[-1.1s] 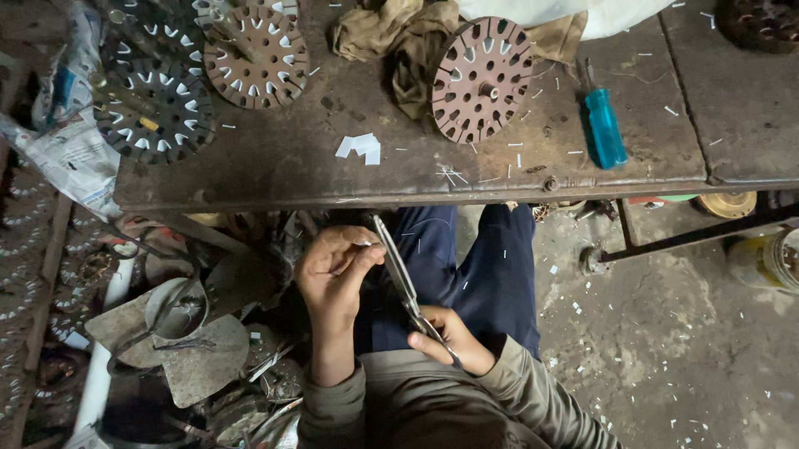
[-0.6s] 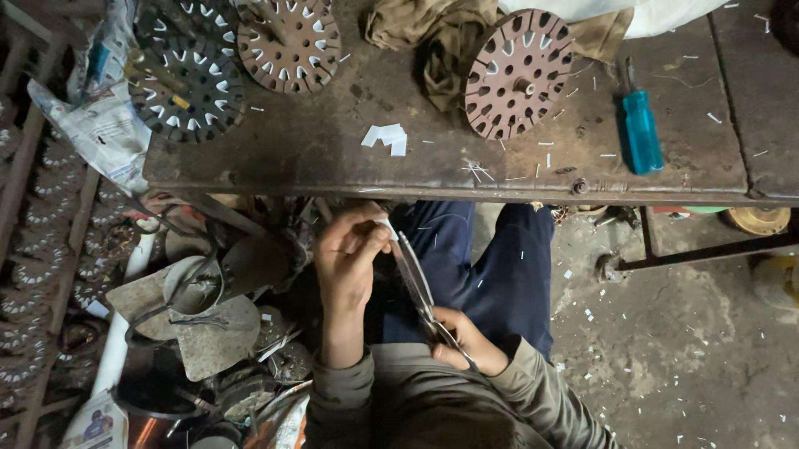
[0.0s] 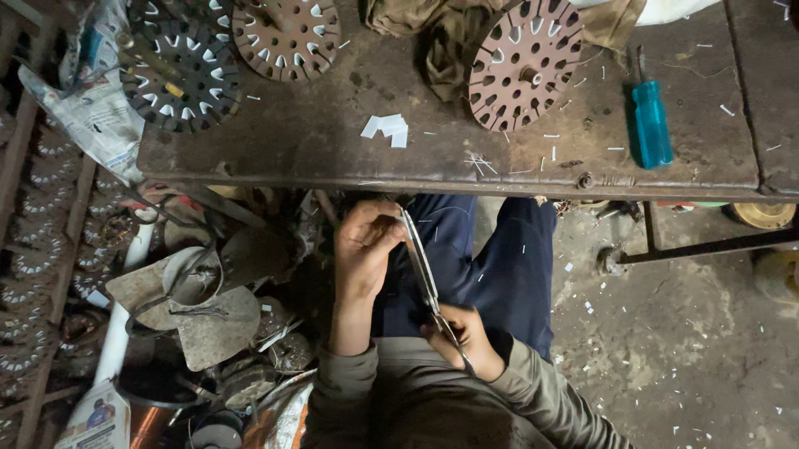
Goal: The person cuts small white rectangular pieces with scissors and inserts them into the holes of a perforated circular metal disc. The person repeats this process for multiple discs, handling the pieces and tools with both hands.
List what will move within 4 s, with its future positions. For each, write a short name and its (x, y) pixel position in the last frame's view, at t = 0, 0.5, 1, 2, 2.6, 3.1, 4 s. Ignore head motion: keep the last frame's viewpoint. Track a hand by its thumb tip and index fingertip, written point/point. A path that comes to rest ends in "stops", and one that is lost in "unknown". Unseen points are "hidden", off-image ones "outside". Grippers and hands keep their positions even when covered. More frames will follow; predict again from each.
large metal scissors: (432, 301) (422, 300) (483, 351) stops
small white rectangular piece: (401, 215) (335, 217) (482, 251) (492, 258) (496, 262) (507, 272) hidden
left hand: (403, 228)/(396, 210) (327, 221)/(316, 207) (471, 262)/(470, 250) (484, 269)/(485, 256) (487, 265)/(489, 253) (504, 280)/(500, 282) (492, 102)/(476, 52)
right hand: (427, 331)/(438, 335) (452, 334)/(461, 328) (505, 293)/(512, 275) (511, 274)/(510, 270) (513, 280)/(516, 277) (522, 281)/(524, 278) (521, 96)/(526, 66)

